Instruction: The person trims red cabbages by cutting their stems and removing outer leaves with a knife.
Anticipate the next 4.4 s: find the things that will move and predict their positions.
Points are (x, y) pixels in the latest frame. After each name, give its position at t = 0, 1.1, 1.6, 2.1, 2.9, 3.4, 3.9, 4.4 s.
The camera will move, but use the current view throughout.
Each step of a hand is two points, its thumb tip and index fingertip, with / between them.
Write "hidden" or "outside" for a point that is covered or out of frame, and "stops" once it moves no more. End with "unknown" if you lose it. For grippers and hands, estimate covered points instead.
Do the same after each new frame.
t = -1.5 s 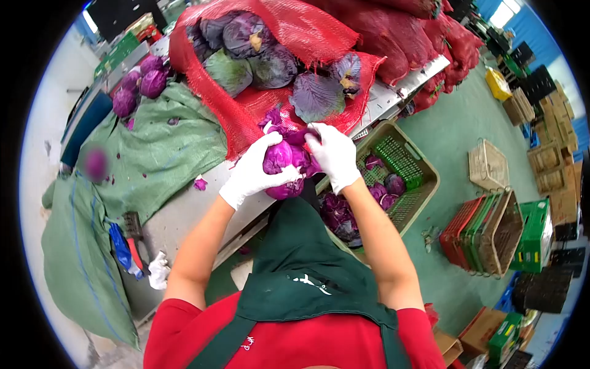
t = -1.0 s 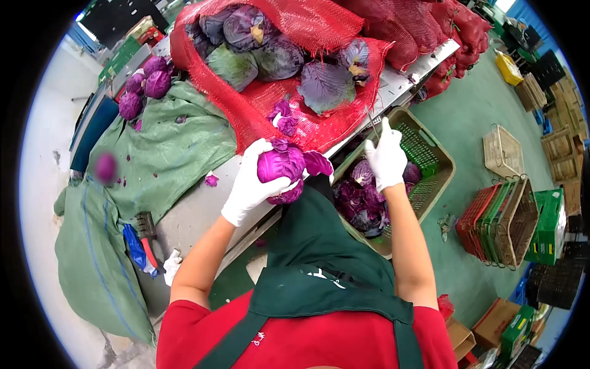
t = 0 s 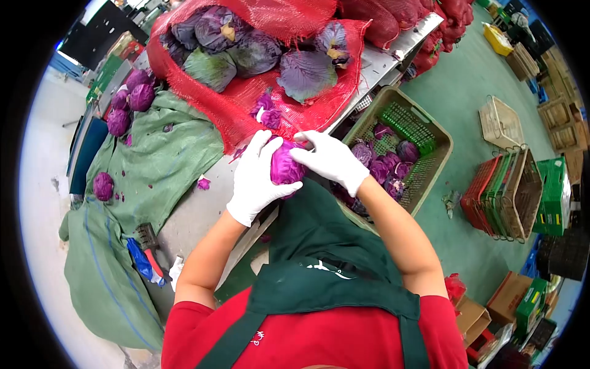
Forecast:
bright purple cabbage: (287, 164) (253, 153) (261, 152) (259, 152) (253, 156) (270, 167) (269, 168) (255, 159)
curved knife with wooden handle: hidden (294, 147) (282, 153) (269, 145) (319, 102) (294, 145) (291, 151) (302, 125)
left hand: (296, 185)/(277, 139) (242, 143)/(229, 130) (255, 143)/(237, 126) (252, 140)/(235, 128) (239, 148)/(233, 128) (274, 179)/(253, 134) (273, 181)/(255, 139) (248, 158)/(241, 127)
right hand: (294, 152)/(299, 138) (297, 157)/(294, 151) (281, 160)/(287, 132) (276, 154)/(282, 128) (317, 117)/(321, 116) (287, 155)/(290, 135) (288, 159)/(282, 145) (301, 138)/(302, 146)

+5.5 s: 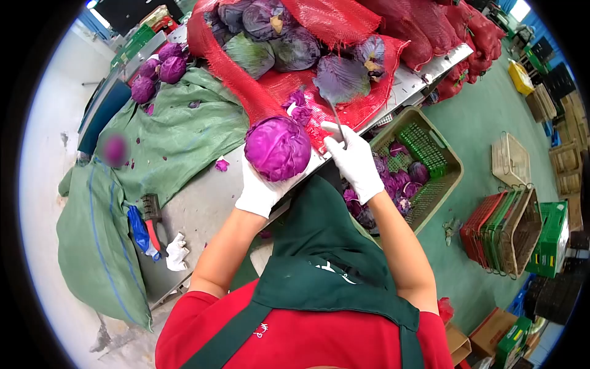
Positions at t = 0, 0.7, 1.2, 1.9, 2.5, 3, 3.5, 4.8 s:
bright purple cabbage: (277, 149) (282, 152) (284, 141) (268, 142) (270, 169) (226, 161) (272, 179) (277, 200)
curved knife with wooden handle: (337, 123) (317, 149) (308, 130) (402, 122) (310, 134) (389, 121) (283, 172) (372, 125)
left hand: (250, 138)/(283, 130) (259, 153)/(285, 143) (260, 135)/(232, 130) (270, 148)/(249, 116) (274, 162)/(293, 146) (215, 161)/(237, 145) (265, 156)/(295, 151) (253, 170)/(283, 169)
right hand: (325, 142)/(325, 127) (313, 149)/(316, 126) (305, 152)/(315, 126) (393, 138)/(391, 127) (302, 134)/(296, 116) (384, 136)/(385, 125) (299, 188)/(284, 148) (376, 132)/(369, 115)

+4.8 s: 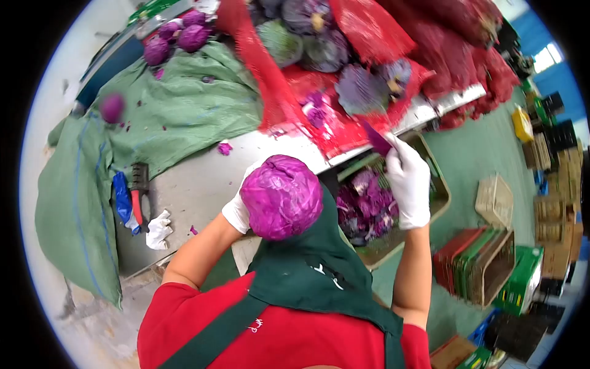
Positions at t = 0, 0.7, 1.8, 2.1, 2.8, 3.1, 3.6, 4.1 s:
bright purple cabbage: (282, 196) (144, 99) (120, 74) stops
red cabbage with dark outer leaves: (307, 13) (307, 13) (331, 106) (325, 121) (326, 132) (317, 132) (325, 126) (341, 126)
curved knife with wooden handle: (391, 146) (424, 194) (377, 107) (359, 140) (401, 159) (391, 190) (368, 127) hidden
left hand: (263, 162)/(293, 167) (134, 94)/(135, 102) (324, 89)/(321, 72) (331, 101)/(338, 84) (337, 130)/(321, 93) (322, 132)/(313, 97) (311, 136)/(306, 101) (350, 120)/(354, 96)
right hand: (393, 153)/(391, 136) (420, 197)/(418, 189) (367, 107)/(365, 100) (347, 144)/(360, 127) (408, 147)/(401, 145) (395, 178)/(397, 166) (361, 135)/(363, 121) (357, 135)/(370, 110)

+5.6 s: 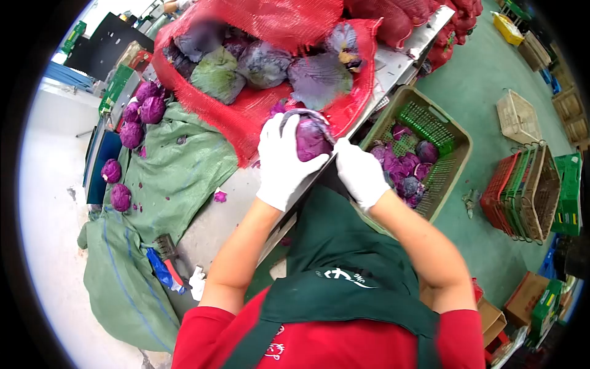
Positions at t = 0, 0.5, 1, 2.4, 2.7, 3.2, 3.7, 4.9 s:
red cabbage with dark outer leaves: (305, 137) (297, 137) (276, 156) (269, 165) (277, 159) (271, 163) (274, 170) (282, 160)
curved knife with wooden handle: (326, 135) (319, 126) (315, 130) (315, 175) (293, 145) (326, 115) hidden (308, 139)
left hand: (324, 158)/(295, 117) (309, 142)/(277, 111) (280, 175)/(251, 137) (261, 139)/(259, 130) (259, 137)/(254, 132) (251, 145)/(248, 137) (271, 161)/(251, 146) (280, 168)/(258, 141)
right hand: (343, 155)/(343, 151) (329, 139)/(333, 139) (320, 140)/(320, 104) (336, 188)/(340, 187) (305, 162)/(298, 147) (327, 133)/(323, 135) (362, 162)/(382, 125) (315, 156)/(309, 153)

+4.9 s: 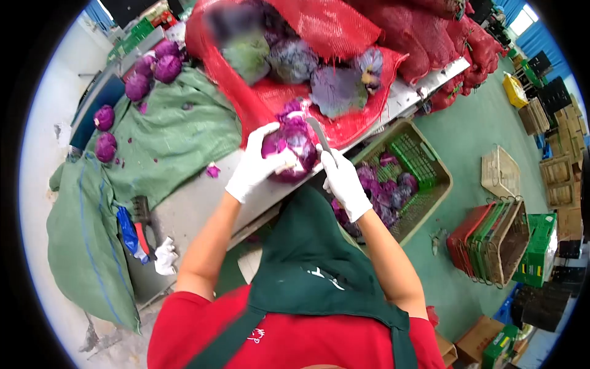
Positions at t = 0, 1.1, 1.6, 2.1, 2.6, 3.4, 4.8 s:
red cabbage with dark outer leaves: (289, 150) (304, 148) (310, 151) (309, 149) (302, 147) (306, 151) (304, 159)
curved knife with wooden handle: (321, 137) (352, 161) (395, 163) (357, 164) (402, 180) (326, 133) (326, 156)
left hand: (287, 156)/(272, 127) (311, 159)/(289, 119) (316, 167)/(285, 123) (312, 152)/(289, 120) (294, 144)/(276, 121) (311, 163)/(286, 124) (317, 171)/(285, 142)
right hand: (324, 153)/(316, 151) (358, 173)/(352, 180) (382, 177)/(401, 160) (345, 182)/(349, 174) (390, 188)/(398, 178) (333, 142)/(331, 130) (327, 168)/(327, 153)

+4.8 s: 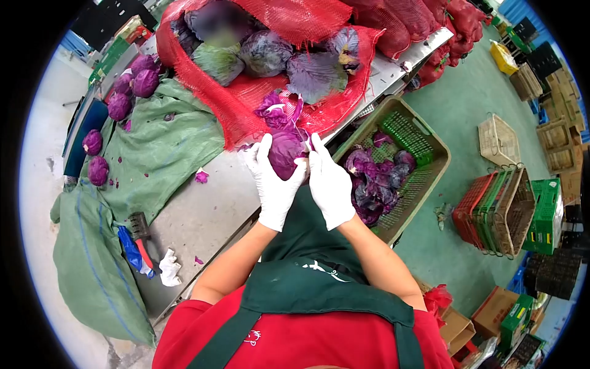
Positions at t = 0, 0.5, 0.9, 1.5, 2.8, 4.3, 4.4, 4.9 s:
red cabbage with dark outer leaves: (287, 152) (279, 138) (286, 136) (277, 145) (251, 140) (274, 158) (279, 158) (284, 163)
curved knife with wooden handle: (309, 145) (378, 159) (365, 141) (344, 114) hidden (331, 146) (301, 136) (306, 148)
left hand: (302, 162)/(264, 137) (279, 140)/(254, 115) (296, 146)/(263, 114) (270, 162)/(245, 124) (252, 148)/(227, 121) (280, 169)/(248, 136) (293, 174)/(250, 143) (300, 177)/(258, 145)
right hand: (311, 157)/(311, 142) (378, 163)/(388, 148) (308, 136)/(306, 117) (339, 125)/(342, 127) (370, 158)/(371, 146) (337, 146)/(333, 135) (313, 154)/(308, 146) (311, 154)/(308, 141)

